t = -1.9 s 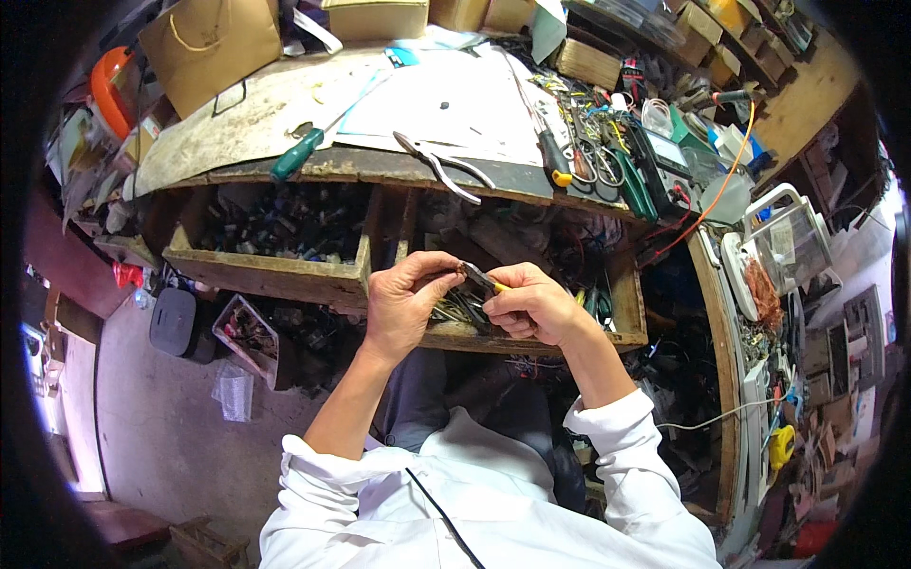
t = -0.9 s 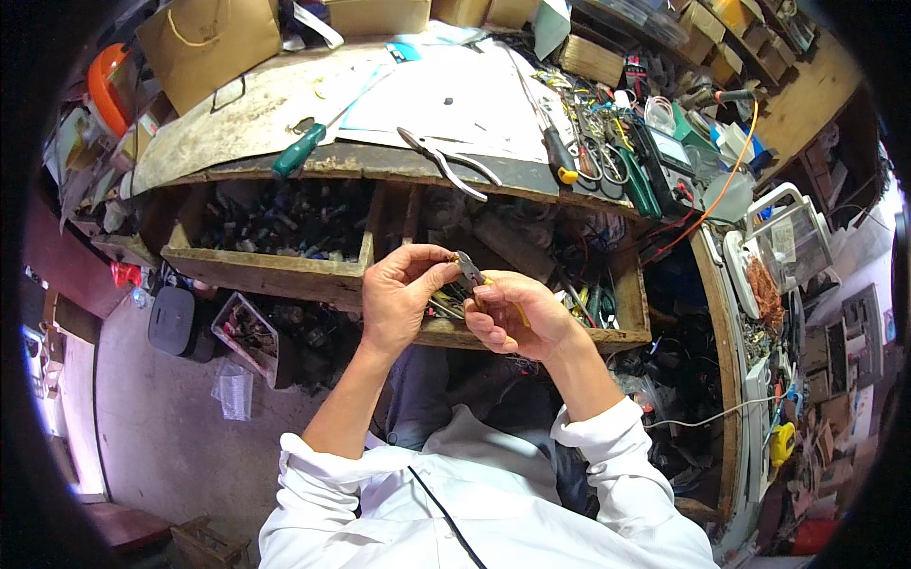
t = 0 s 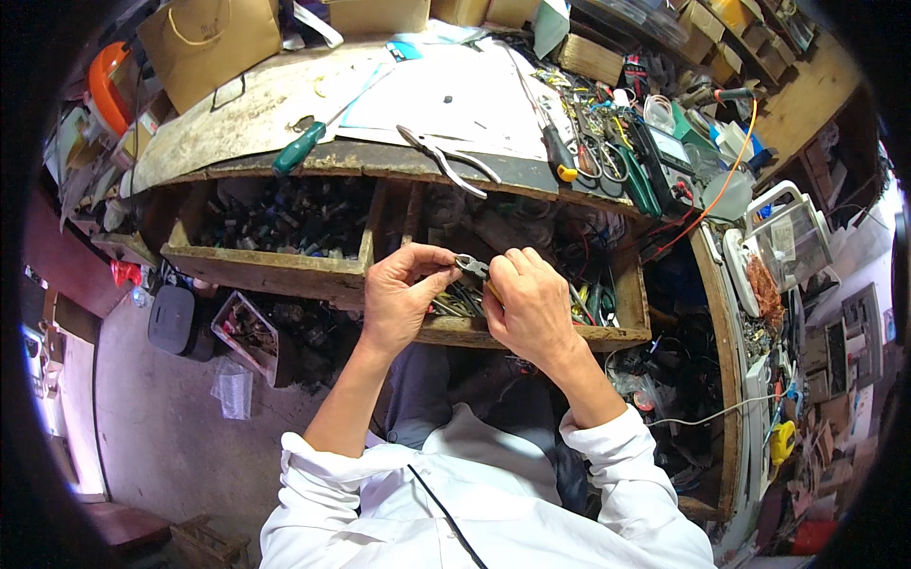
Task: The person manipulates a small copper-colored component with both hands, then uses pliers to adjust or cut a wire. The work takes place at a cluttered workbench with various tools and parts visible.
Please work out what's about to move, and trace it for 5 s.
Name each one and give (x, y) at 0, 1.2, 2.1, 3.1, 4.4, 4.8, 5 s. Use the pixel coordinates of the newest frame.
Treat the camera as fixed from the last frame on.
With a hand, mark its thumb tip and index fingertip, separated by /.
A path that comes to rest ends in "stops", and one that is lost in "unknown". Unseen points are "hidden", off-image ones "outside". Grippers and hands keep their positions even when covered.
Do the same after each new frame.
yellow-handled cutting pliers: (485, 276) (490, 284) (488, 282) (490, 283) (470, 284) stops
left hand: (454, 273)/(451, 257) (455, 278)/(452, 263) (456, 278)/(451, 264) (456, 285)/(446, 252) (437, 236)/(436, 272) (439, 236)/(428, 274) (434, 237)/(427, 272)
right hand: (494, 292)/(501, 284) (492, 299)/(506, 295) (492, 290)/(509, 284) (495, 294)/(508, 286) (475, 295)/(487, 293) (468, 300)/(485, 296) (462, 300)/(479, 302)

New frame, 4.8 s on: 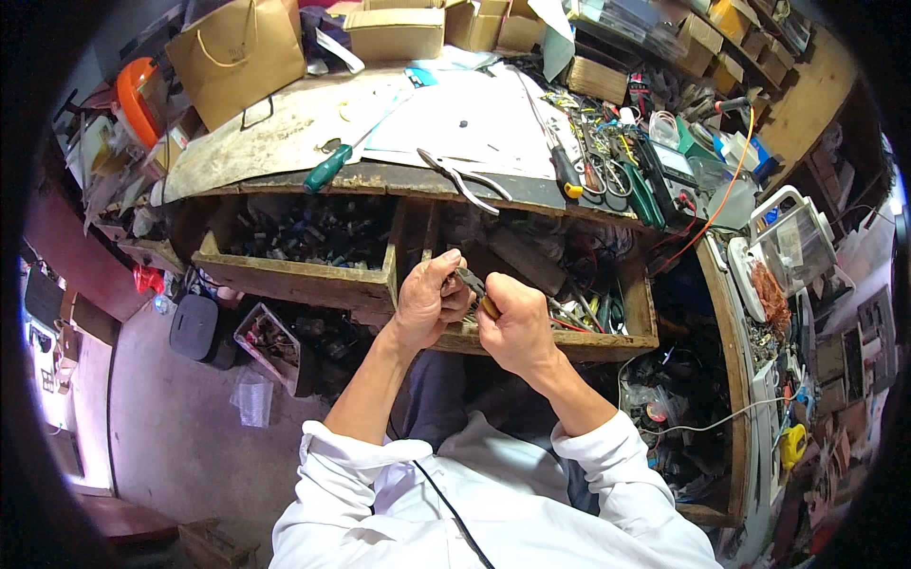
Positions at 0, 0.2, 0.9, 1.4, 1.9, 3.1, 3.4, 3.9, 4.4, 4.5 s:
yellow-handled cutting pliers: (481, 293) (479, 295) (477, 293) (481, 296) (487, 298) (498, 295) (500, 297) (497, 293) stops
small copper-colored component: hidden hidden hidden hidden (458, 274) (468, 271) stops
left hand: (454, 249)/(445, 284) (450, 250)/(444, 282) (447, 252)/(448, 279) (454, 251)/(444, 288) (449, 249)/(450, 288) (453, 252)/(467, 271) (460, 255)/(474, 270) stops
right hand: (482, 308)/(497, 304) (476, 309)/(492, 310) (463, 320)/(480, 310) (472, 323)/(478, 311) (480, 318)/(494, 312) (495, 310)/(513, 305) (496, 308)/(515, 302) unknown

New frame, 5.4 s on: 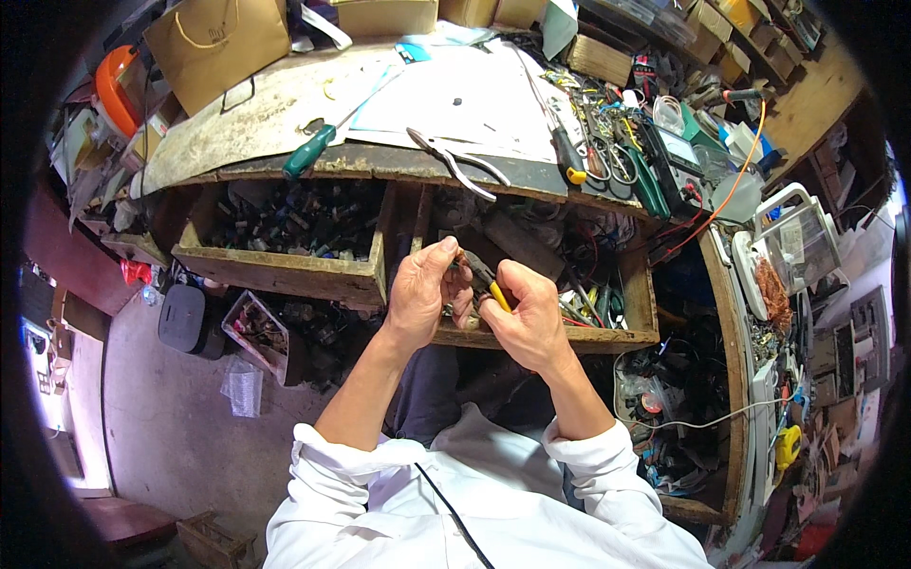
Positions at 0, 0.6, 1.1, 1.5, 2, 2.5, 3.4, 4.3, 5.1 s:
small copper-colored component: (460, 257) (473, 253) (480, 254) (476, 254) (473, 255) (472, 256) (477, 257) stops
left hand: (444, 239)/(464, 269) (460, 244)/(474, 240) (476, 257)/(488, 254) (466, 250)/(482, 251) (468, 254)/(482, 249) (468, 256)/(482, 253) (467, 255)/(482, 251) (462, 252)/(472, 255) (476, 268)/(479, 253)

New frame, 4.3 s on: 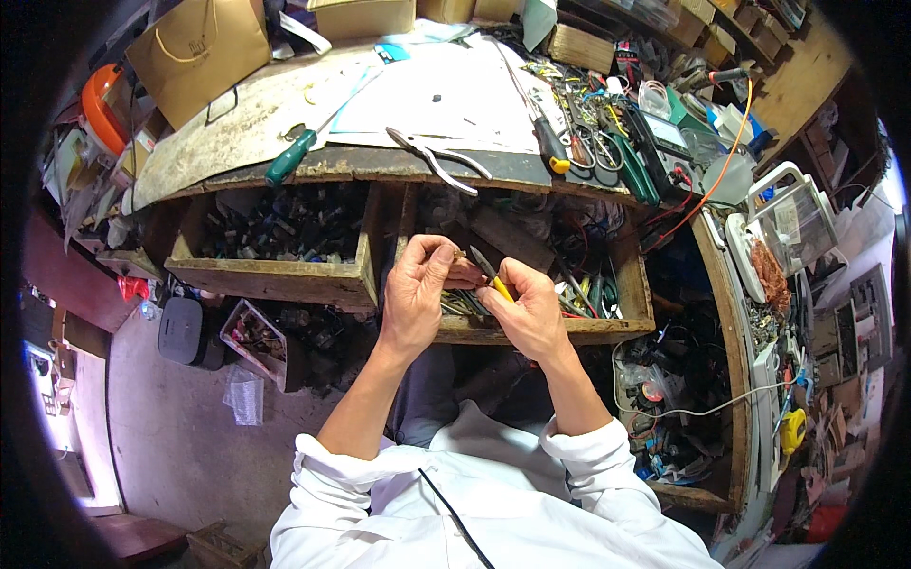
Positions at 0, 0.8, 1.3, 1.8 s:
left hand: (447, 249)/(458, 251) (462, 264)/(465, 249) stops

